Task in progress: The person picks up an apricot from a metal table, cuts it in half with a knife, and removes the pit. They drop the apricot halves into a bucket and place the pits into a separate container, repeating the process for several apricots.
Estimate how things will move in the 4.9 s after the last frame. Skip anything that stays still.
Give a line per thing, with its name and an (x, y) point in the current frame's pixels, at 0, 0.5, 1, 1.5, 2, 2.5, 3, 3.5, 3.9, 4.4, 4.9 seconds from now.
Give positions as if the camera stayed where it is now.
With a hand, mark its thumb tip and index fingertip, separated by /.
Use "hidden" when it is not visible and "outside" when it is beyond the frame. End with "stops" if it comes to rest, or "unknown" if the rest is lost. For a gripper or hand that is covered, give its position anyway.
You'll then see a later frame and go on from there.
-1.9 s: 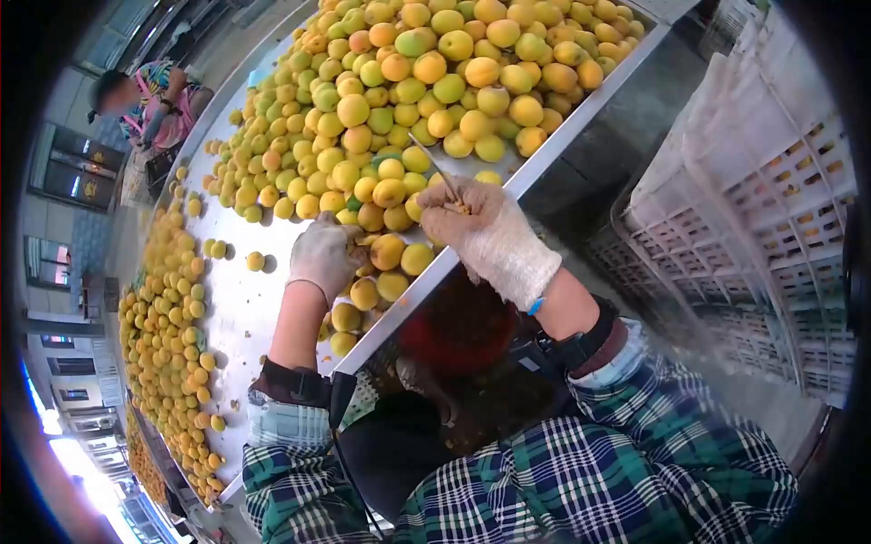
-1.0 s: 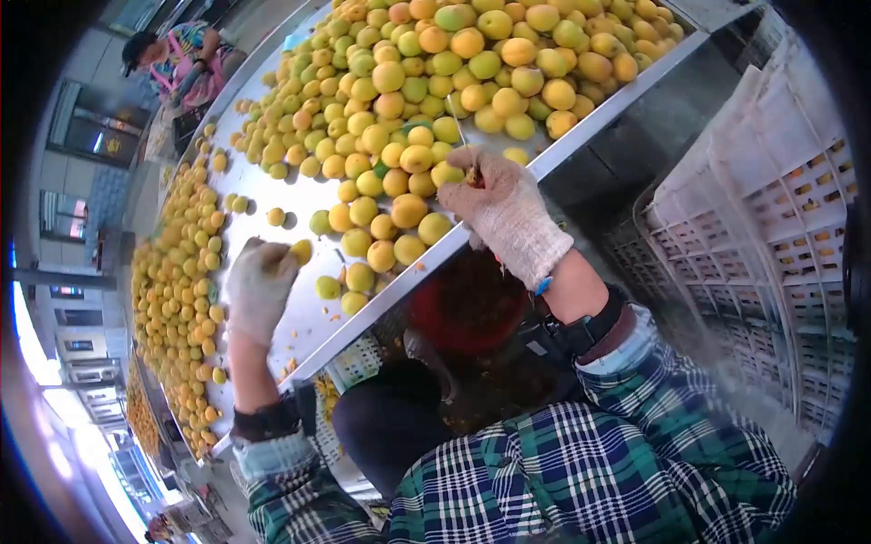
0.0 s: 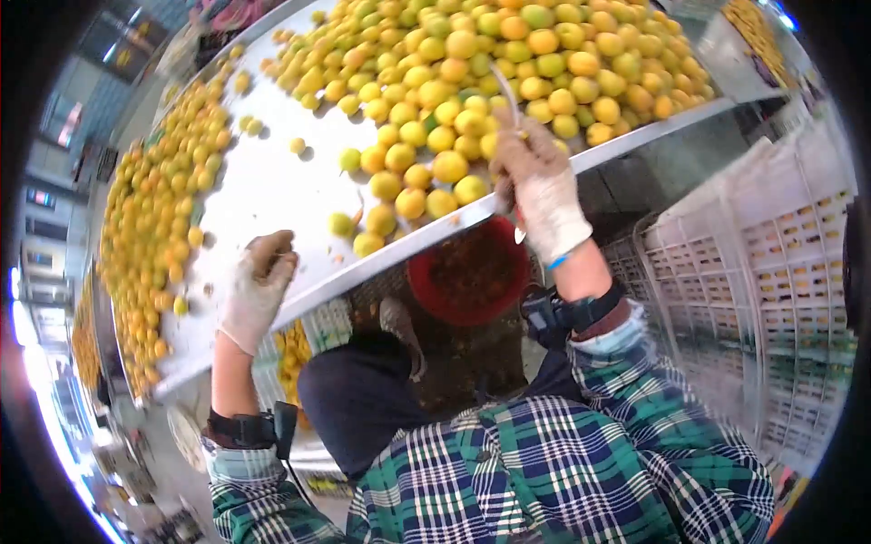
red-handled pitting knife: (517, 143) (526, 137) (495, 149) (423, 185) (404, 205) (417, 215) (392, 248) (398, 232) (397, 242) (384, 247) (393, 237)
yellow-orange apricot: (450, 166) (449, 170) (399, 157) (392, 199) (382, 212) (391, 213) (352, 230) (359, 210) (365, 217) (347, 207) (363, 210)
left hand: (288, 260)/(290, 237) (448, 184)/(455, 149) (393, 154)/(411, 142) (401, 208)/(398, 182) (355, 197)/(384, 180) (386, 201)/(397, 194) (325, 202)/(372, 201) (312, 201)/(365, 181) (321, 201)/(371, 185) (323, 206)/(369, 194) (337, 193)/(373, 189)
right hand: (503, 138)/(497, 121) (514, 152)/(525, 139) (486, 165)/(490, 146) (423, 205)/(433, 159) (410, 228)/(413, 172) (411, 241)/(423, 197) (396, 267)/(390, 219) (388, 246)/(419, 192) (385, 253)/(412, 204) (382, 253)/(401, 193) (390, 250)/(409, 193)

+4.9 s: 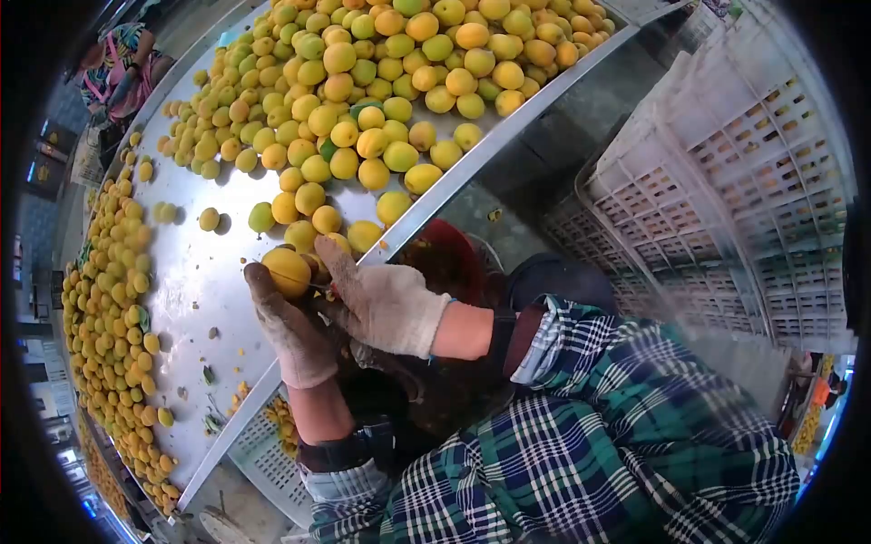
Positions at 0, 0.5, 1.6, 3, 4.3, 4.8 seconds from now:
red-handled pitting knife: (324, 290) (323, 286) (339, 291) hidden hidden (395, 314)
yellow-orange apricot: (284, 272) (290, 272) (325, 279) (318, 268) (321, 266) (316, 290)
left hand: (249, 266)/(287, 246) (248, 263)/(301, 248) (351, 278)/(332, 256) (333, 269)/(324, 250) (342, 267)/(309, 244) (318, 282)/(306, 257)
right hand: (326, 305)/(323, 238) (328, 300)/(329, 240) (346, 298)/(338, 268) (356, 277)/(349, 265) (330, 263)/(328, 250) (320, 254)/(326, 274)

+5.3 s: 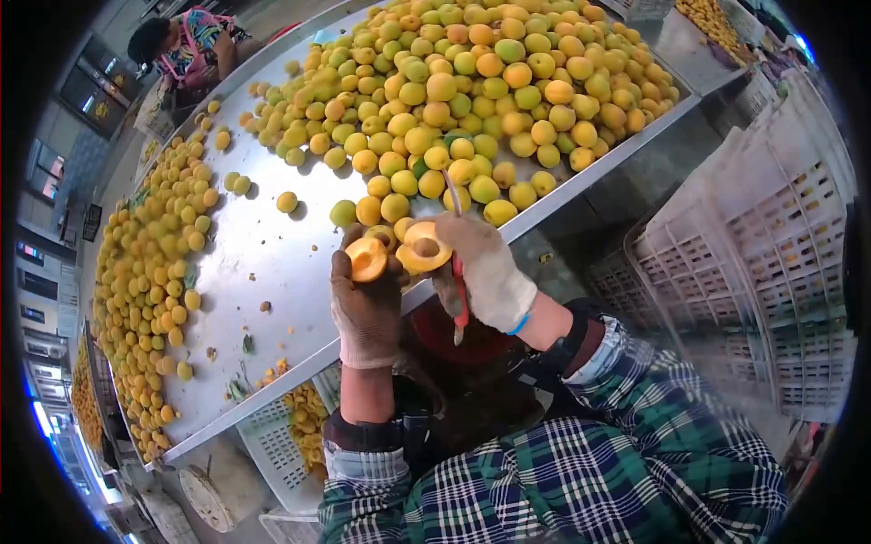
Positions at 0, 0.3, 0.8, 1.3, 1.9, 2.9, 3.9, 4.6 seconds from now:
red-handled pitting knife: (457, 265) (437, 258) (441, 256) (450, 256) (437, 247) (458, 256) (540, 207) (561, 214)
yellow-orange apricot: (395, 254) (384, 266) (407, 261) (408, 261) (410, 265) (411, 270) (456, 292) (467, 291)
left hand: (350, 248)/(366, 226) (367, 251)/(369, 224) (372, 254)/(412, 244) (365, 263)/(417, 245) (442, 293)/(405, 243) (375, 255)/(403, 238) (433, 259)/(473, 267) (440, 253)/(475, 263)
right hand: (447, 220)/(422, 233) (415, 251)/(399, 244) (420, 246)/(410, 231) (427, 244)/(405, 228) (417, 257)/(411, 267) (418, 263)/(415, 232) (581, 150)/(529, 145) (530, 189)/(529, 164)

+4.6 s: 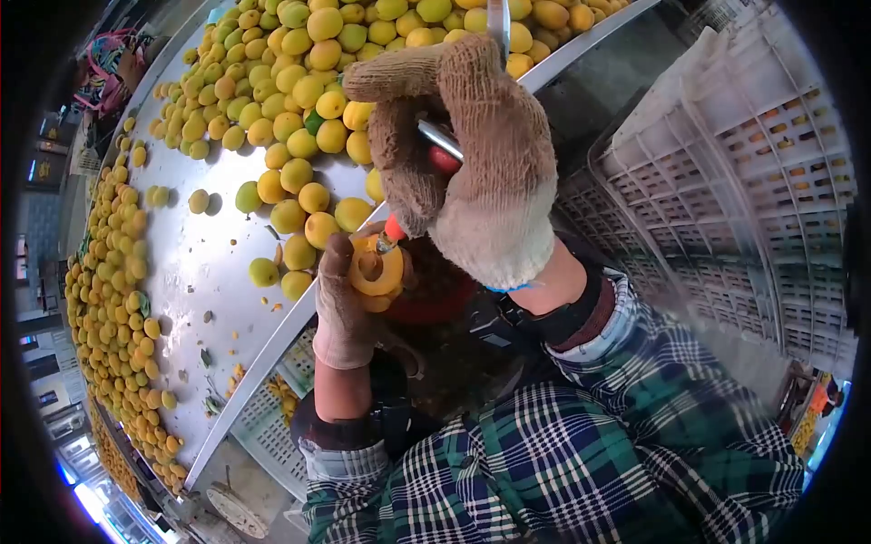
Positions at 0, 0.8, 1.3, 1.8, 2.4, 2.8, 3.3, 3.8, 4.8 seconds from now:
red-handled pitting knife: (446, 152) (477, 119) (450, 114) (419, 128) (401, 175) (372, 201) (366, 208) (355, 223) (338, 247)
yellow-orange apricot: (376, 268) (385, 268) (392, 266) (397, 276) (391, 293) (378, 295) (329, 276) (335, 276) (369, 287)
left hand: (325, 232)/(386, 226) (353, 236)/(393, 227) (386, 252)/(392, 230) (384, 258)/(397, 241) (350, 244)/(410, 262) (332, 234)/(383, 253) (270, 249)/(331, 231) (281, 234)/(326, 209) (399, 319)/(392, 275)
right hand: (373, 128)/(373, 85) (393, 141)/(385, 101) (410, 90)/(387, 94) (394, 71)/(366, 129) (414, 63)/(393, 124) (374, 177)/(362, 161) (320, 228)/(316, 198) (327, 275)/(311, 246) (322, 258)/(333, 245)

